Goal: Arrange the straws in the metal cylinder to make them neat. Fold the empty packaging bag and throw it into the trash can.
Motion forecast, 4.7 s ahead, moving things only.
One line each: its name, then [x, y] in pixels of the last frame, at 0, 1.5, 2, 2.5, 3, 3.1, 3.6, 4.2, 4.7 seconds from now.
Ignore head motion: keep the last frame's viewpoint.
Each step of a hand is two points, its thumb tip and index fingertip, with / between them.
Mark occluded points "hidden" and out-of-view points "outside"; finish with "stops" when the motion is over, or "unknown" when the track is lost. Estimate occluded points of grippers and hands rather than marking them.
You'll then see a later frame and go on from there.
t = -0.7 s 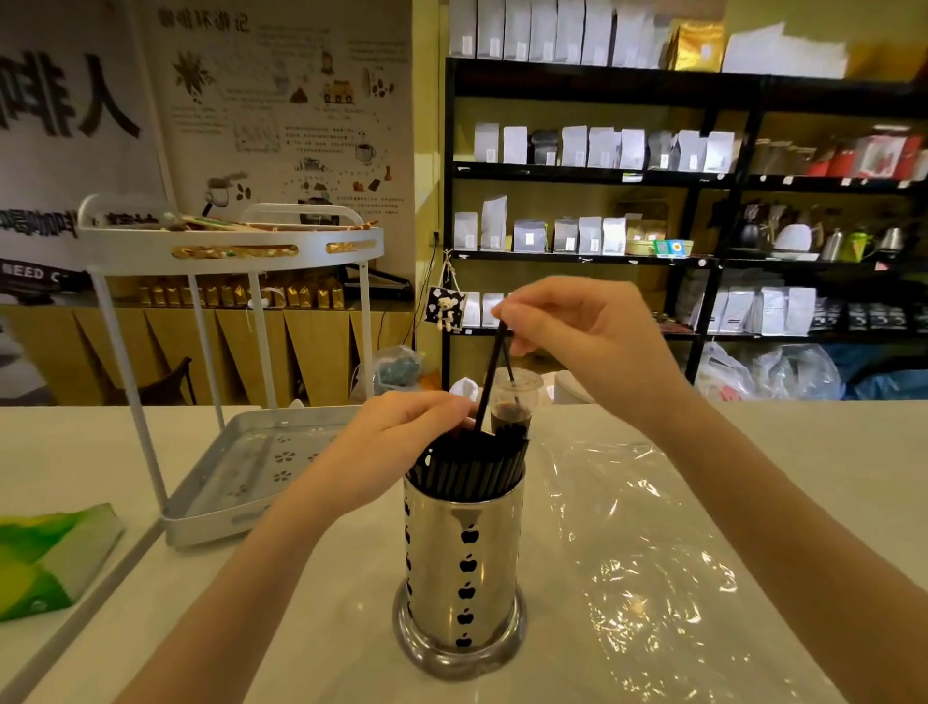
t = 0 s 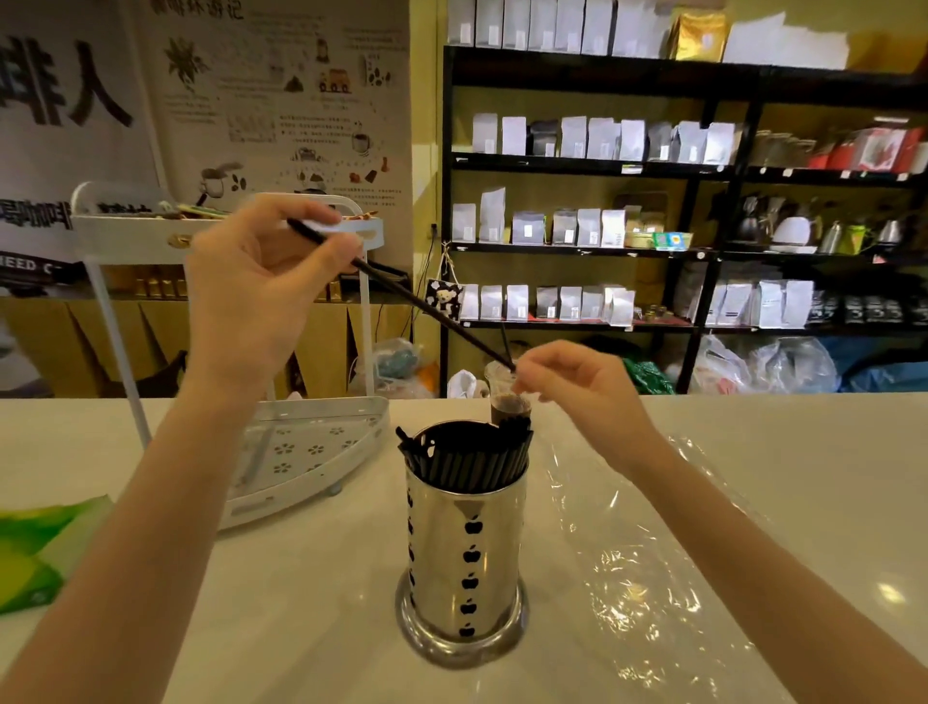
single black straw: hidden [535, 310] [410, 296] [465, 403] hidden hidden hidden hidden hidden
clear plastic packaging bag: [652, 573] [652, 573] [652, 573] [652, 573] [652, 573] [652, 573] [652, 573] [652, 573] [723, 616]
left hand: [358, 236]/[343, 199] [476, 452]/[487, 395] [303, 256]/[292, 222] [462, 363]/[477, 334] [456, 453]/[420, 353] [464, 469]/[428, 383] [478, 459]/[504, 430] [673, 510]/[680, 475] [618, 555]/[575, 509]
right hand: [520, 366]/[507, 369] [593, 172]/[600, 128] [541, 347]/[537, 336] [536, 376]/[473, 405] [457, 486]/[460, 415] [457, 477]/[456, 410] [460, 457]/[435, 422] [631, 487]/[631, 420] [742, 530]/[782, 537]

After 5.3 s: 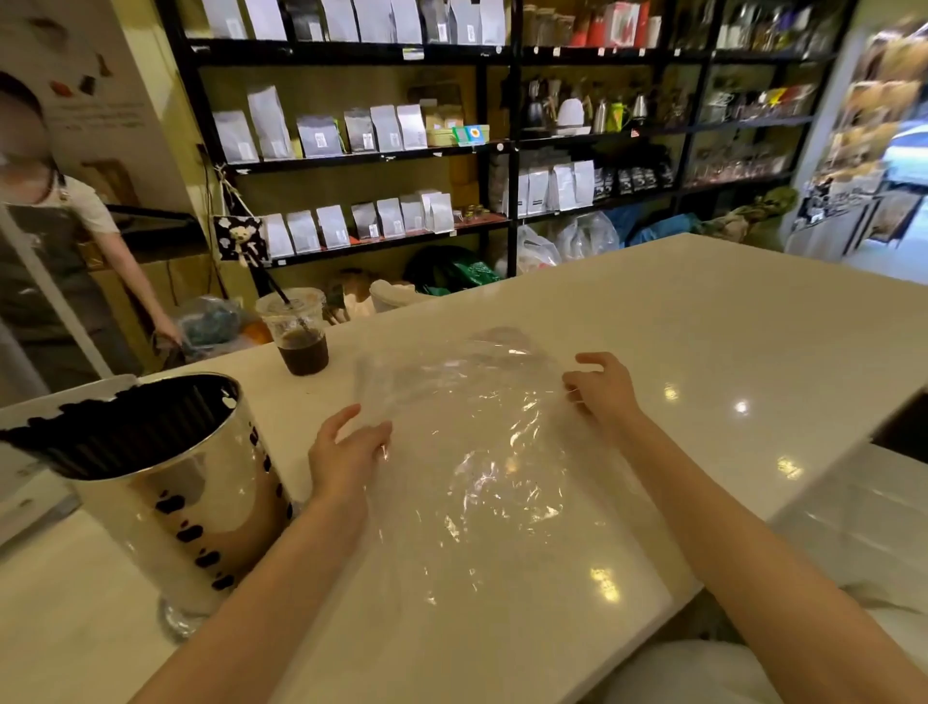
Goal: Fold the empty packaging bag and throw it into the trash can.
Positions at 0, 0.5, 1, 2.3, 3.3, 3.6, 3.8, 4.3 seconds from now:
clear plastic packaging bag: [486, 472] [533, 452] [507, 453] [520, 431] outside outside outside outside
left hand: [390, 422]/[360, 403] [422, 378]/[413, 351] [453, 308]/[442, 286] [450, 337]/[423, 282] outside outside outside outside
right hand: [568, 382]/[573, 360] [631, 348]/[618, 321] [544, 356]/[533, 345] [611, 330]/[596, 320] [561, 444]/[563, 470] outside/[452, 696] outside outside

